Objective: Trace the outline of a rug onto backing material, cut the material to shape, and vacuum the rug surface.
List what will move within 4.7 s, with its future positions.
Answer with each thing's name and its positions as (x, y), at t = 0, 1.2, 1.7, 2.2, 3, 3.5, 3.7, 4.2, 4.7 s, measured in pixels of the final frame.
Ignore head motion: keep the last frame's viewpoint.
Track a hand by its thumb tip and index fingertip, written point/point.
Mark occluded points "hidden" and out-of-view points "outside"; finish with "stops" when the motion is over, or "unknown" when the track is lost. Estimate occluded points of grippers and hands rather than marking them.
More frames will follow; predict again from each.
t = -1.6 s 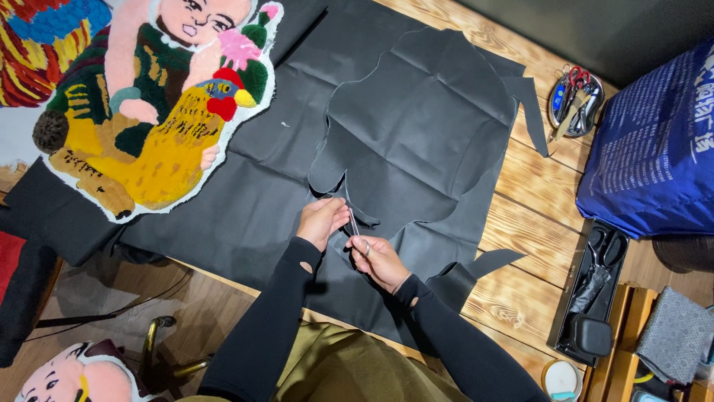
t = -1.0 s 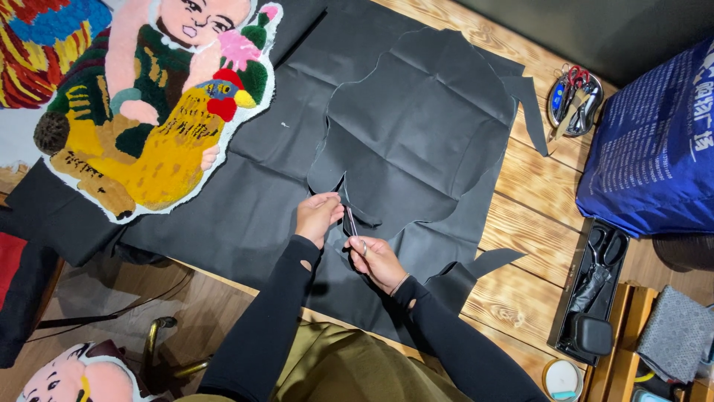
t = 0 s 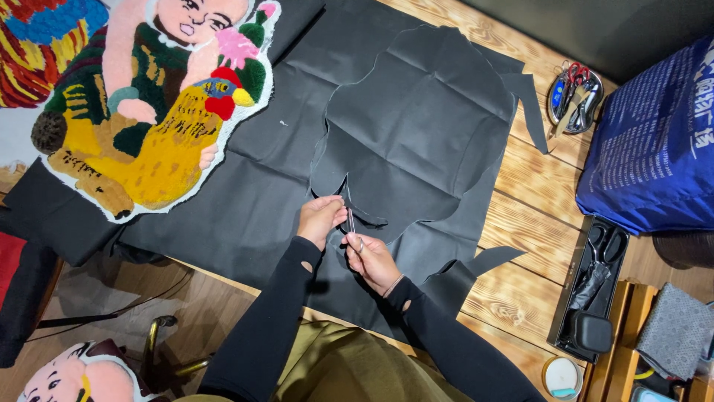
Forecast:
right hand: (352, 235)/(343, 245) (347, 235)/(339, 244) (355, 225)/(341, 237) (356, 222)/(342, 235) (349, 224)/(339, 236) (357, 218)/(343, 232) (356, 217)/(344, 232) (352, 219)/(343, 232) (349, 222)/(341, 235)

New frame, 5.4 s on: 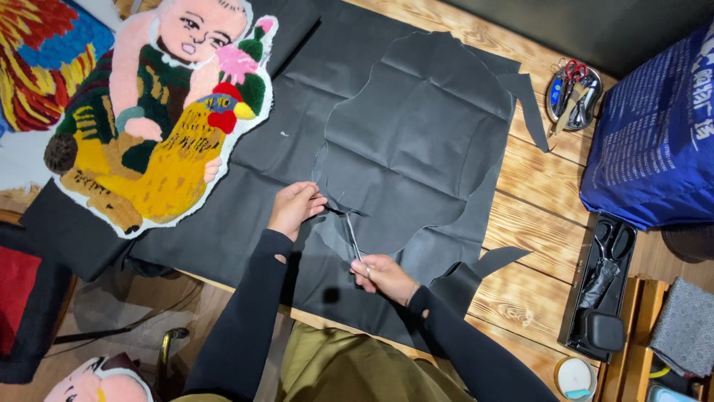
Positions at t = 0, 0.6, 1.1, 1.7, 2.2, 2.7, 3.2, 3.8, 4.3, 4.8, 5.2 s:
small silver scissors: (354, 240) (434, 218) (448, 221) (475, 211) (460, 210) (456, 202) (459, 204) (471, 218) (463, 220) (462, 221) (455, 251)
thin black backing scrap: (338, 208) (379, 186) (407, 192) (427, 193) (420, 191) (432, 190) (429, 183) (421, 175) (431, 174) (436, 188) (424, 198)
left hand: (312, 186)/(318, 188) (371, 169)/(374, 166) (400, 180)/(403, 174) (419, 191)/(427, 189) (421, 189)/(421, 183) (433, 188)/(437, 189) (430, 180)/(430, 186) (406, 176)/(413, 174) (418, 180)/(426, 179) (434, 181)/(440, 186) (423, 180)/(426, 180)
right hand: (357, 260)/(352, 273) (421, 238)/(450, 247) (433, 236)/(455, 225) (451, 232)/(471, 225) (436, 235)/(464, 222) (440, 227)/(469, 205) (447, 227)/(479, 204) (471, 241)/(442, 243) (479, 231)/(438, 249) (478, 233)/(438, 250) (439, 271)/(431, 276)

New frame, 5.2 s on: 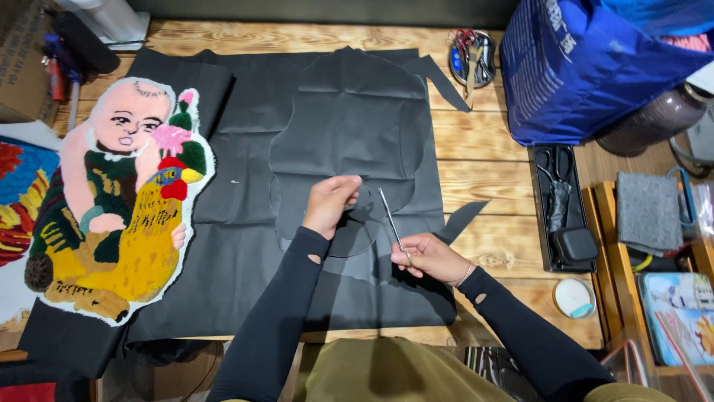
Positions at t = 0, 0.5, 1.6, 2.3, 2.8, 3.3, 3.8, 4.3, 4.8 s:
small silver scissors: (394, 227) (478, 228) (465, 201) (519, 192) (507, 198) (500, 199) (483, 196) stops
black backing cut-out shape: (348, 147) (348, 147) (348, 147) (365, 153) (360, 147) (361, 153) (356, 162) (324, 178) (310, 165)
thin black backing scrap: (366, 195) (423, 210) (444, 224) (509, 187) (504, 170) stops
left hand: (354, 180)/(359, 179) (420, 199)/(420, 202) (443, 222)/(443, 220) (306, 213)/(286, 215) (311, 203)/(310, 208) (313, 210)/(315, 211) (298, 223)/(298, 226) (259, 240)/(259, 239) (205, 241)/(202, 235)
right hand: (396, 251)/(394, 260) (466, 231)/(468, 251) (456, 218)/(462, 218) (511, 211)/(521, 217) (510, 219)/(515, 218) (502, 213)/(507, 214) (399, 214)/(402, 212) (330, 229)/(335, 225) (239, 210)/(239, 207)

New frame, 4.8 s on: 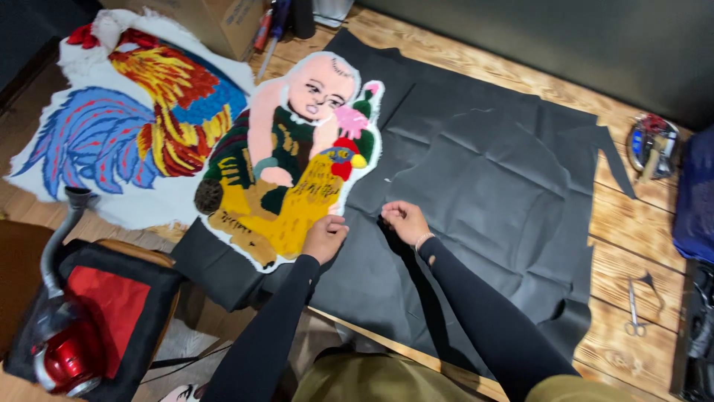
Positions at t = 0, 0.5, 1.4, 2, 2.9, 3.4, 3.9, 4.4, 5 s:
red handheld vacuum with hose: (65, 341) (65, 341) (65, 341) (65, 341) (65, 341) (65, 341) (65, 341) (65, 341) (96, 317)
left hand: (345, 229)/(342, 221) (311, 207)/(303, 181) (324, 202)/(312, 174) (326, 201)/(313, 171) (322, 201)/(309, 172) (296, 189)/(299, 179) (314, 204)/(319, 201) (211, 237)/(218, 240) (90, 292)/(89, 297)
right hand: (384, 213)/(382, 210) (351, 181)/(355, 174) (352, 194)/(352, 194) (392, 181)/(395, 181) (405, 156)/(400, 156) (422, 150)/(418, 144) (384, 152)/(374, 155) (280, 172)/(280, 177) (165, 191)/(172, 187)

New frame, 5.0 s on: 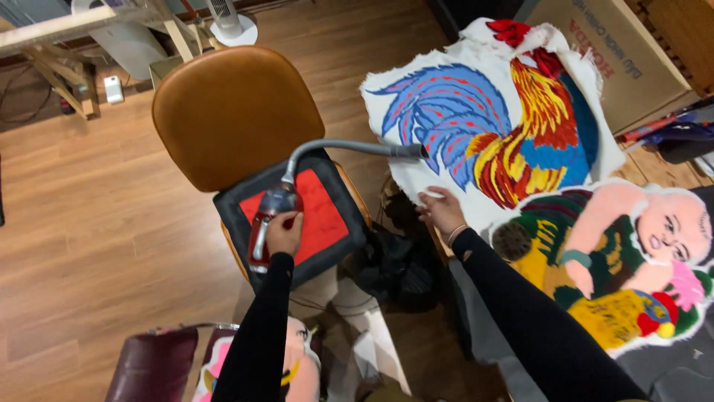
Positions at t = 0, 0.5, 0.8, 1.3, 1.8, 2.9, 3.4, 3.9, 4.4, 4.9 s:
red handheld vacuum with hose: (276, 223) (278, 218) (302, 230) (308, 204) (420, 301) (529, 370) (453, 305) (322, 254) (253, 221) (274, 226)
left hand: (301, 214)/(294, 214) (280, 237)/(260, 236) (291, 217)/(276, 236) (292, 188)/(276, 204) (420, 266)/(382, 252) (519, 332)/(478, 309) (440, 267)/(399, 264) (306, 230)/(291, 245) (251, 216)/(247, 226) (281, 227)/(269, 223)
right hand: (421, 195)/(423, 192) (418, 156)/(421, 152) (467, 131)/(465, 137) (662, 105)/(627, 115) outside/(698, 348) (660, 367)/(652, 372) outside (632, 243)/(617, 238) (484, 204)/(466, 190) (377, 222)/(377, 224)

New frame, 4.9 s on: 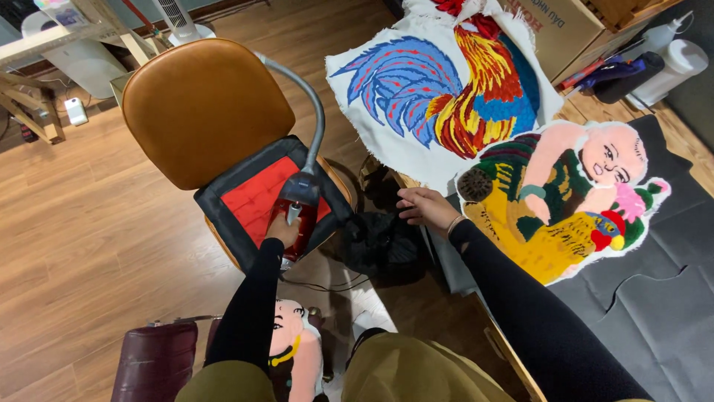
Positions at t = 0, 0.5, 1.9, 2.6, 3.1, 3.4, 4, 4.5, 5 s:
baby-with-chicken tufted rug: (558, 201) (558, 201) (558, 208) (553, 205) (556, 218) (572, 229) (684, 267) (655, 271) (704, 293)
red handheld vacuum with hose: (295, 214) (292, 206) (310, 193) stops
left hand: (299, 217)/(285, 215) (281, 228)/(267, 210) (472, 204)/(457, 201) (473, 199)/(471, 205) (472, 181)/(476, 187) (526, 189)/(522, 189) (664, 272)/(666, 252) (708, 316)/(680, 294) (585, 265)/(573, 292)
right hand: (402, 192)/(398, 196) (418, 189)/(414, 191) (545, 282)/(564, 288) (542, 278)/(534, 274) (546, 294)/(545, 293) (568, 315)/(558, 315) (696, 312)/(667, 303) (702, 261)/(696, 245) outside

